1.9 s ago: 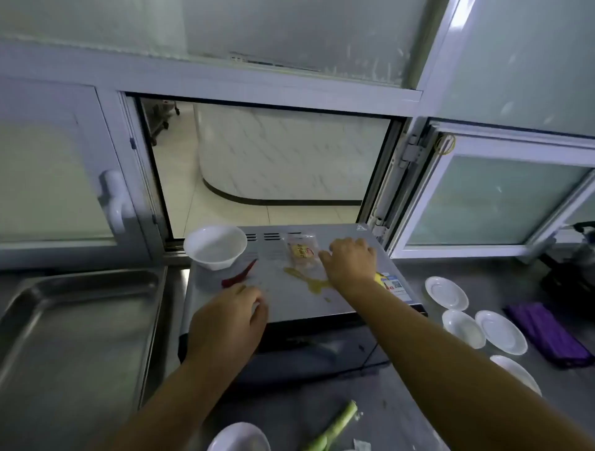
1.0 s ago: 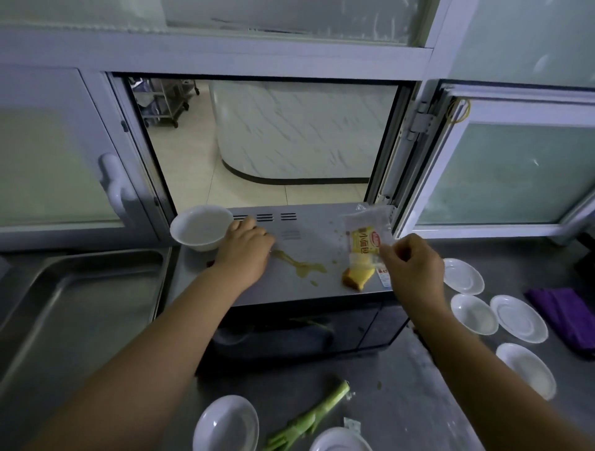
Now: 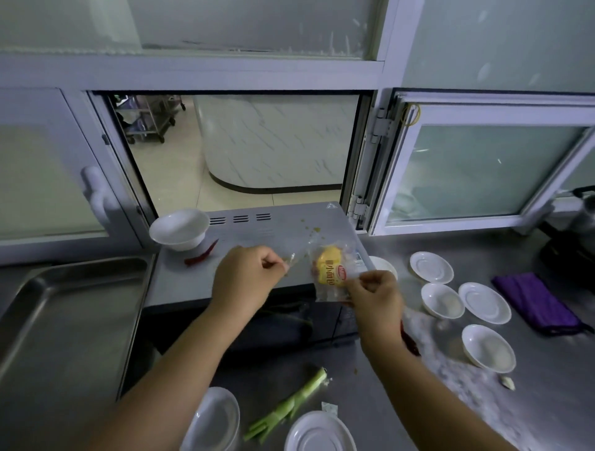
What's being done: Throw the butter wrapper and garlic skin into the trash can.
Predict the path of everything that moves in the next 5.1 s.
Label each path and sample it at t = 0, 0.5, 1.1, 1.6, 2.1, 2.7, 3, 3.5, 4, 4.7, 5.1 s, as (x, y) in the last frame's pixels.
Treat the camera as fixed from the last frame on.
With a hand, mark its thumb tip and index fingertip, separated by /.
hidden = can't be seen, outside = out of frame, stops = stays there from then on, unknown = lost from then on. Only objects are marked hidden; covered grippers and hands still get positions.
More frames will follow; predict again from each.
clear wrapper with yellow label: (332, 272) (340, 288) (395, 312) (407, 318) (406, 329) (407, 430) (410, 441) (410, 442) (410, 444) (420, 440) (432, 448)
yellow butter-like block: (329, 256) (329, 256) (335, 259) (346, 259) (413, 350) (401, 436) (405, 449) (405, 449) outside outside outside
small white sachet: (329, 408) (329, 408) (329, 408) (329, 408) (329, 408) (329, 408) (329, 408) (330, 414) (353, 416) (404, 444) outside
left hand: (285, 265)/(283, 270) (346, 302)/(341, 309) (342, 268)/(322, 257) (344, 267)/(333, 258) (416, 367)/(402, 346) (333, 413)/(334, 399) (319, 405)/(328, 404) (328, 413)/(331, 403) (349, 404)/(349, 407) (358, 373)/(356, 364) (358, 370)/(356, 367)
right hand: (348, 278)/(359, 279) (350, 304)/(357, 303) (408, 315)/(426, 318) (415, 322)/(430, 328) (416, 359)/(411, 353) (405, 437)/(410, 433) (410, 448)/(416, 445) (409, 448)/(418, 444) (412, 450)/(419, 445) (413, 448)/(427, 447) outside

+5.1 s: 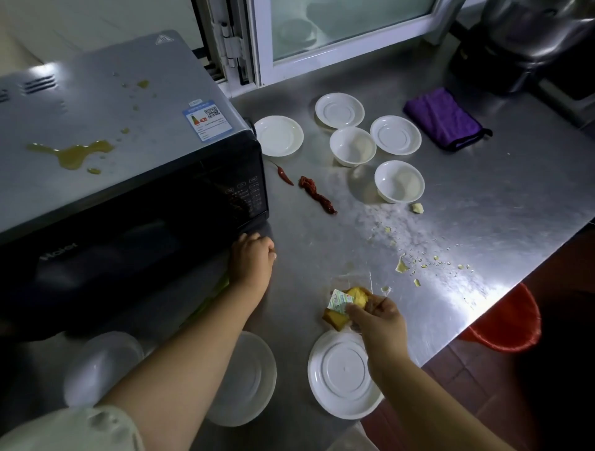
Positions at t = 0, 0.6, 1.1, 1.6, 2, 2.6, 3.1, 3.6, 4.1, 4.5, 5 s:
clear wrapper with yellow label: (350, 296) (383, 263) (452, 225) (491, 219) (496, 222) (564, 281) outside (580, 296) (580, 296) hidden hidden
yellow butter-like block: (346, 308) (380, 275) (450, 240) (489, 229) (493, 232) (561, 278) outside (584, 294) (584, 294) hidden hidden
small white sachet: (340, 301) (374, 269) (447, 234) (484, 223) (488, 227) (553, 274) outside (576, 294) hidden hidden hidden
pale garlic piece: (417, 207) (417, 207) (417, 207) (423, 213) (427, 217) (541, 272) outside hidden hidden hidden hidden
left hand: (270, 250)/(269, 247) (367, 261)/(365, 260) (435, 227)/(438, 223) (430, 220)/(432, 212) (435, 223)/(438, 219) (562, 266)/(555, 261) outside (568, 295)/(566, 294) outside (521, 253)/(515, 246) (442, 239)/(432, 226)
right hand: (346, 304)/(358, 298) (375, 275)/(391, 274) (449, 240)/(460, 238) (488, 228)/(500, 226) (494, 229)/(501, 226) (556, 279)/(559, 280) outside (575, 323)/(578, 328) outside (587, 247)/(592, 241) (526, 253)/(525, 246)

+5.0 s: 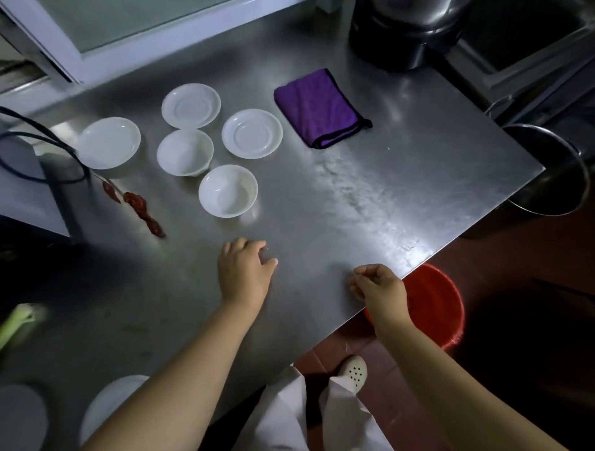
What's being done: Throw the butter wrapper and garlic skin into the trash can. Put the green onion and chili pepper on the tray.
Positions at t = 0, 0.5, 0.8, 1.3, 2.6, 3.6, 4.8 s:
large wrinkled red chili: (144, 214) (144, 214) (144, 214) (144, 214) (144, 214) (135, 203) outside
left hand: (271, 264)/(262, 249) (264, 271)/(267, 274) (269, 257)/(269, 267) (467, 322)/(455, 310) (92, 335)/(94, 337) outside outside
right hand: (360, 280)/(355, 273) (352, 279)/(347, 272) (364, 283)/(360, 276) (493, 320)/(498, 312) (204, 283)/(185, 286) (117, 218)/(135, 208) (83, 192)/(96, 186)

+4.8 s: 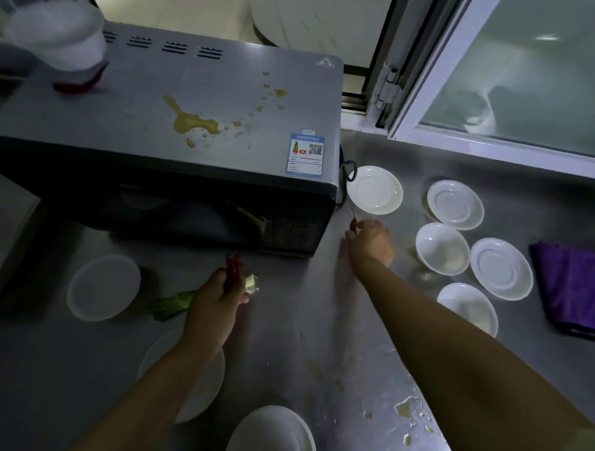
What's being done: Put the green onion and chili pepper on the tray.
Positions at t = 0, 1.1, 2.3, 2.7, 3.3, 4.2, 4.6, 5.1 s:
green onion stalk: (191, 299) (236, 290) outside outside outside outside outside outside
large wrinkled red chili: (233, 272) (210, 293) outside outside outside outside outside outside
small red chili: (353, 224) (291, 313) (44, 80) (83, 92) (33, 82) outside outside hidden
long curved red chili: (81, 85) (81, 85) (81, 85) (67, 86) (8, 68) outside outside hidden
left hand: (240, 277)/(243, 284) (196, 302)/(186, 294) outside outside outside outside outside outside
right hand: (351, 231)/(358, 230) (276, 335)/(275, 319) outside/(4, 64) (26, 78)/(67, 70) outside/(27, 102) outside outside outside

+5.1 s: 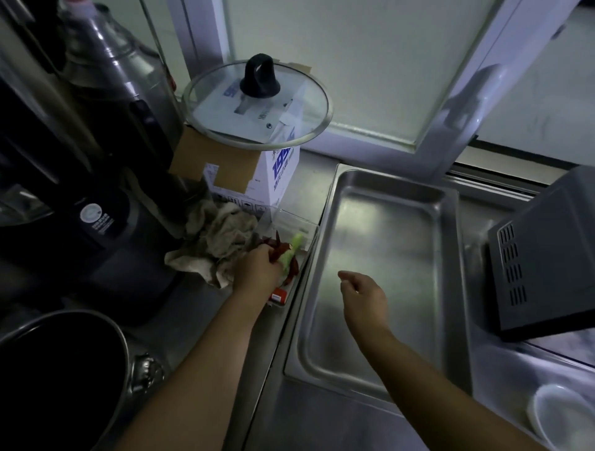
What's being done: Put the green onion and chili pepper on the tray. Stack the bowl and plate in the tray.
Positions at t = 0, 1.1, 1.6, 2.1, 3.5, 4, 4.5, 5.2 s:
white bowl: (563, 418) (563, 418) (566, 426) (546, 408) outside outside outside outside
left hand: (280, 258)/(277, 259) (420, 314)/(425, 315) (530, 389)/(534, 400) (593, 416)/(593, 420) outside outside outside outside
right hand: (347, 280)/(339, 270) (476, 355)/(461, 336) outside outside outside outside outside outside

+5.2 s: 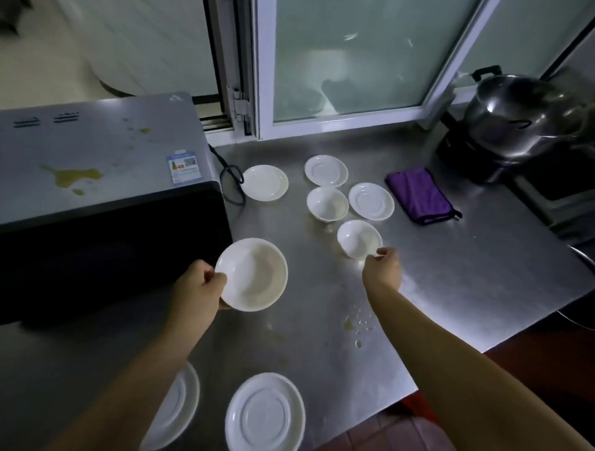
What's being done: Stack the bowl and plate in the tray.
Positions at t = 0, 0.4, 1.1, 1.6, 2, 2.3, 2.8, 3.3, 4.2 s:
white bowl: (251, 274) (273, 272) (269, 261) (253, 270) (223, 283) (173, 310) hidden hidden hidden
white bowl: (251, 279) (273, 276) (269, 264) (253, 274) (224, 286) (170, 314) hidden hidden hidden
white bowl: (359, 239) (360, 240) (329, 198) (327, 211) (265, 252) (206, 297) (101, 359) outside outside
white bowl: (327, 204) (327, 204) (327, 204) (326, 217) (257, 257) (203, 300) (109, 360) outside outside
left hand: (219, 276)/(218, 279) (245, 272)/(244, 274) (242, 260)/(240, 267) (224, 270)/(222, 276) (195, 285)/(194, 291) (165, 318)/(162, 322) (49, 358)/(68, 365) outside outside
right hand: (372, 259)/(377, 253) (376, 250)/(380, 250) (344, 203)/(350, 205) (343, 222)/(344, 218) (285, 254)/(287, 252) (235, 282)/(240, 284) (145, 318)/(153, 313) outside outside

